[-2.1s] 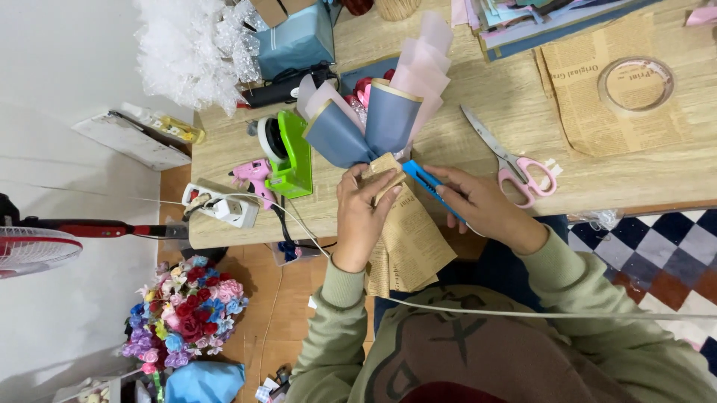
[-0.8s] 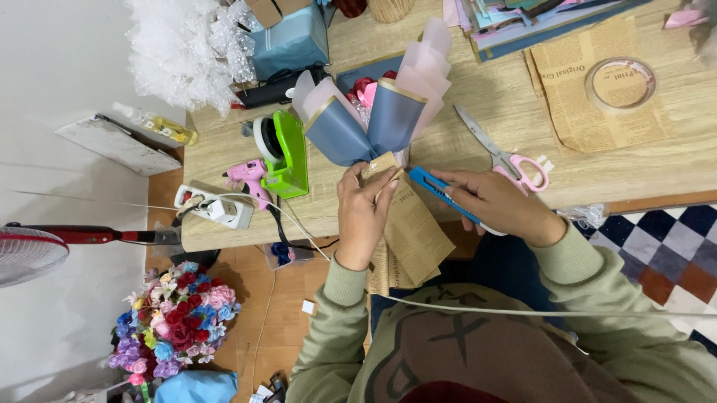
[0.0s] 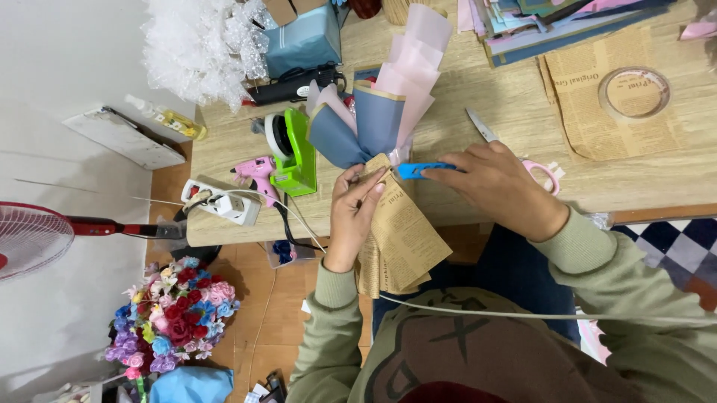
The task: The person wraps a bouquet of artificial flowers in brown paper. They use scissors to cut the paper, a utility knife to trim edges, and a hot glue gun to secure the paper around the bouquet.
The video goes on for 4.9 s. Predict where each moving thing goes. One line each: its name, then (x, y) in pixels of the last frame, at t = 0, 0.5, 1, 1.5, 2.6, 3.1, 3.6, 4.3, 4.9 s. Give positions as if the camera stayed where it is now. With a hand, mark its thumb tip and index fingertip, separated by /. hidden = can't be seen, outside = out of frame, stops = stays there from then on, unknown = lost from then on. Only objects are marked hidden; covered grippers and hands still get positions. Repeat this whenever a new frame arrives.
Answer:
flower bouquet in blue and pink wrap: (373, 132) (374, 129) (384, 131) (383, 130) (401, 145) (393, 130) stops
blue utility knife: (431, 170) (432, 168) (436, 161) (466, 169) (474, 129) (488, 160) (427, 173) (435, 168) (455, 165)
brown printed paper sheet: (406, 229) (409, 227) (416, 230) (408, 228) (458, 194) (377, 162) (366, 145) (337, 125) (301, 162)
brown printed paper sheet: (369, 269) (371, 268) (377, 267) (369, 268) (406, 270) (391, 244) (389, 253) (393, 264) (393, 264)
left hand: (380, 186)/(381, 168) (385, 186)/(387, 169) (393, 185)/(396, 168) (375, 194)/(386, 177) (415, 202)/(395, 160) (388, 154)/(390, 153) (385, 135)/(387, 152) (382, 156)/(379, 163) (349, 187)/(350, 201)
right hand: (444, 177)/(430, 174) (442, 175)/(429, 173) (447, 170)/(430, 166) (464, 180)/(458, 182) (450, 154)/(455, 145) (489, 180)/(479, 160) (439, 182)/(431, 169) (445, 175)/(437, 165) (459, 173)/(446, 156)

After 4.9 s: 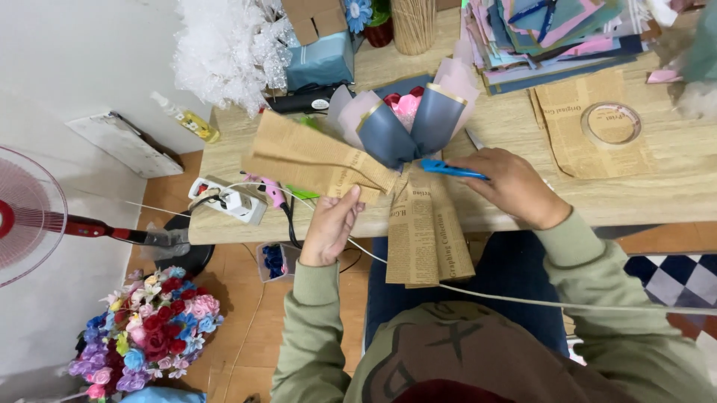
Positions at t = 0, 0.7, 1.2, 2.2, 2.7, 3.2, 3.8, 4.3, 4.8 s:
blue utility knife: (456, 171) (468, 189) hidden hidden hidden hidden hidden hidden (472, 202)
brown printed paper sheet: (317, 160) (415, 227) (444, 227) (447, 235) (448, 229) (448, 225) (451, 219) (454, 186) (467, 157)
left hand: (359, 186)/(359, 199) (391, 192)/(403, 178) (397, 148)/(454, 153) (460, 169)/(455, 158) (475, 178)/(459, 153) (472, 168)/(462, 139) (486, 165)/(451, 98) (460, 115)/(442, 83) (453, 108)/(449, 109)
right hand: (460, 178)/(448, 163) (464, 168)/(450, 165) (466, 167)/(468, 169) (484, 178)/(477, 177) (482, 171)/(476, 124) (483, 168)/(486, 115) (490, 151)/(500, 99) (495, 123)/(512, 65) (527, 89)/(539, 47)

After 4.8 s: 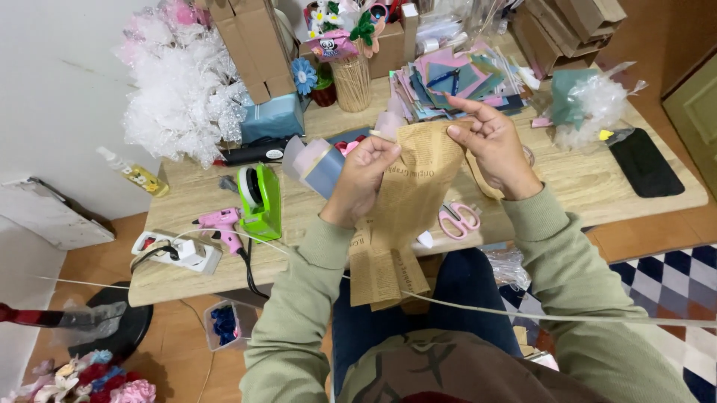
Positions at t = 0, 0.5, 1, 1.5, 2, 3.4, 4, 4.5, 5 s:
flower bouquet in blue and pink wrap: (332, 167) (332, 167) (332, 167) (332, 167) (332, 167) (332, 167) (332, 167) (360, 178) (358, 180)
blue utility knife: (425, 238) (425, 238) (425, 238) (425, 238) (425, 238) (425, 238) (425, 238) (414, 212) (430, 208)
brown printed paper sheet: (412, 185) (423, 180) (437, 177) (435, 176) (482, 140) (500, 147) (501, 156) stops
clear tape roll: (524, 157) (524, 157) (524, 157) (524, 157) hidden (508, 149) (501, 156) stops
left hand: (397, 145)/(394, 147) (401, 148)/(376, 124) (398, 126)/(401, 125) (411, 163)/(400, 151) (455, 130)/(450, 129) (483, 169)/(474, 144) (360, 201)/(353, 203) (388, 224)/(365, 213) (372, 219)/(364, 221)
right hand: (451, 129)/(454, 98) (464, 131)/(466, 107) (449, 129)/(453, 109) (458, 148)/(463, 153) (524, 122)/(538, 86) (502, 167)/(503, 162) (474, 182)/(472, 179) (407, 224)/(407, 203) (434, 223)/(422, 194)

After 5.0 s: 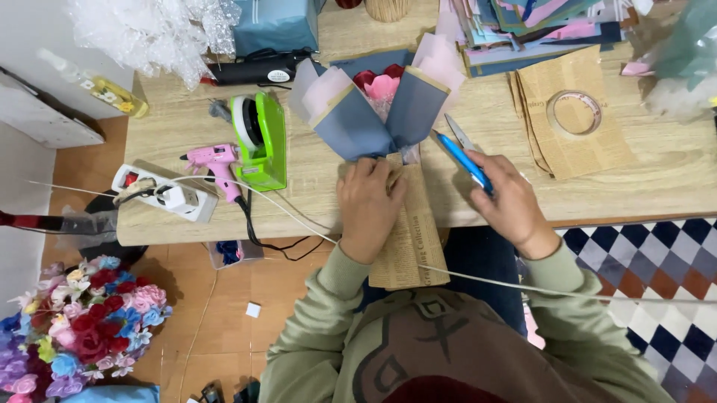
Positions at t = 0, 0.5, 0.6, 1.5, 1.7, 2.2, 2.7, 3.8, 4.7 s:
flower bouquet in blue and pink wrap: (385, 120) (387, 117) (387, 116) (388, 115) (388, 114) (390, 112) (395, 111) (406, 112) (428, 106)
blue utility knife: (467, 163) (449, 170) (448, 168) (445, 163) (445, 163) (444, 162) (510, 137) (519, 145) (519, 145)
brown printed paper sheet: (395, 241) (402, 237) (401, 236) (402, 237) (402, 236) (402, 236) (400, 233) (369, 216) (332, 221)
left hand: (401, 180)/(390, 181) (401, 168)/(399, 164) (401, 167)/(400, 165) (406, 172)/(404, 167) (406, 172)/(404, 167) (407, 173)/(405, 167) (392, 173)/(394, 163) (354, 159)/(362, 153) (364, 177)/(366, 163)
right hand: (474, 191)/(467, 153) (462, 179)/(449, 175) (461, 178)/(448, 173) (461, 170)/(447, 169) (463, 169)/(447, 168) (461, 169)/(447, 169) (528, 155)/(510, 131) (407, 173)/(399, 151) (406, 169)/(397, 155)

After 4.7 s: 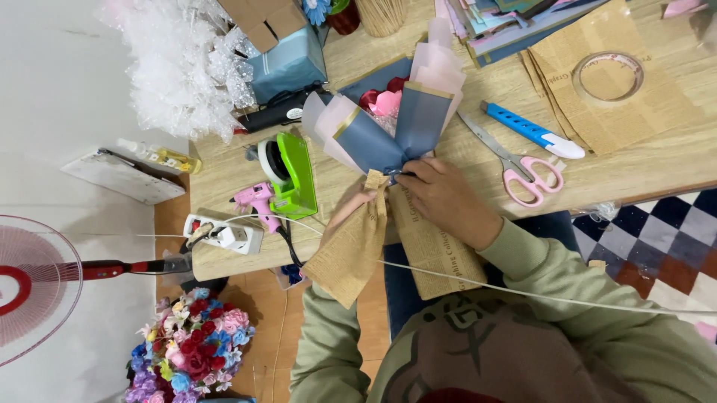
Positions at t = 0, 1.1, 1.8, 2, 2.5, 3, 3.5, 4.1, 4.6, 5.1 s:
flower bouquet in blue and pink wrap: (394, 137) (366, 135) stops
brown printed paper sheet: (352, 246) (401, 252) (442, 241) (458, 232) (468, 198) (456, 141) (485, 132) (476, 136) (500, 71) (612, 64)
left hand: (374, 200)/(377, 185) (381, 216)/(370, 189) (418, 182)/(434, 176) (421, 173)/(435, 170) (437, 175)/(432, 124) (390, 90)/(397, 96) (407, 84)/(419, 78) (443, 130)/(406, 106) (462, 95)/(452, 60) (558, 83)/(557, 45)
right hand: (409, 188)/(397, 177) (412, 163)/(392, 163) (471, 166)/(482, 147) (487, 180)/(487, 159) (517, 127)/(520, 117) (519, 56)/(520, 49) (551, 54)/(557, 29) (504, 160)/(509, 142) (605, 108)/(610, 87) (676, 106)/(687, 86)

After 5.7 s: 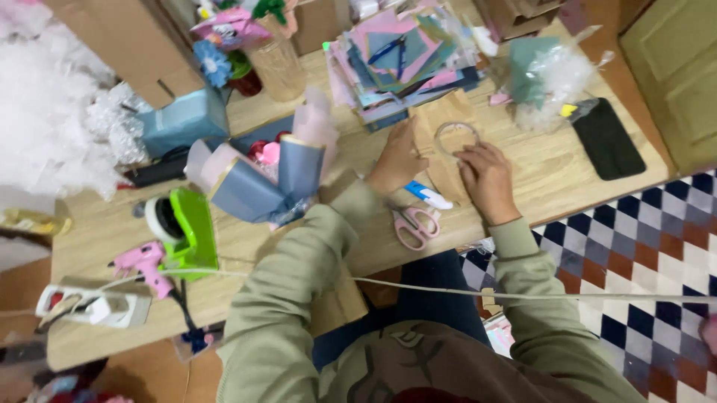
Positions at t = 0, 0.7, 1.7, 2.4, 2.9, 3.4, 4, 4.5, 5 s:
flower bouquet in blue and pink wrap: (278, 181) (275, 184) (269, 190) (268, 195) (260, 190) (248, 184) (218, 175) stops
pink-handled scissors: (403, 216) (403, 216) (403, 216) (403, 216) (403, 216) (403, 216) (396, 210) (411, 215) (374, 233)
strip of clear tape: hidden hidden (259, 232) (260, 236) (235, 246) (248, 235) (271, 188) (299, 163) (303, 159)
left hand: (431, 159)/(419, 114) (299, 229)/(279, 224) (234, 233)/(240, 232) (237, 244)/(244, 243) (207, 260)/(214, 260) (221, 247)/(226, 244) (244, 187)/(277, 182) (289, 130)/(309, 137) (313, 136)/(308, 151)
right hand: (460, 161)/(454, 155) (370, 227)/(360, 221) (329, 245)/(320, 237) (297, 256)/(303, 218) (323, 242)/(321, 210) (335, 226)/(324, 202) (396, 232)/(419, 219) (417, 246)/(427, 234) (382, 279)/(391, 255)

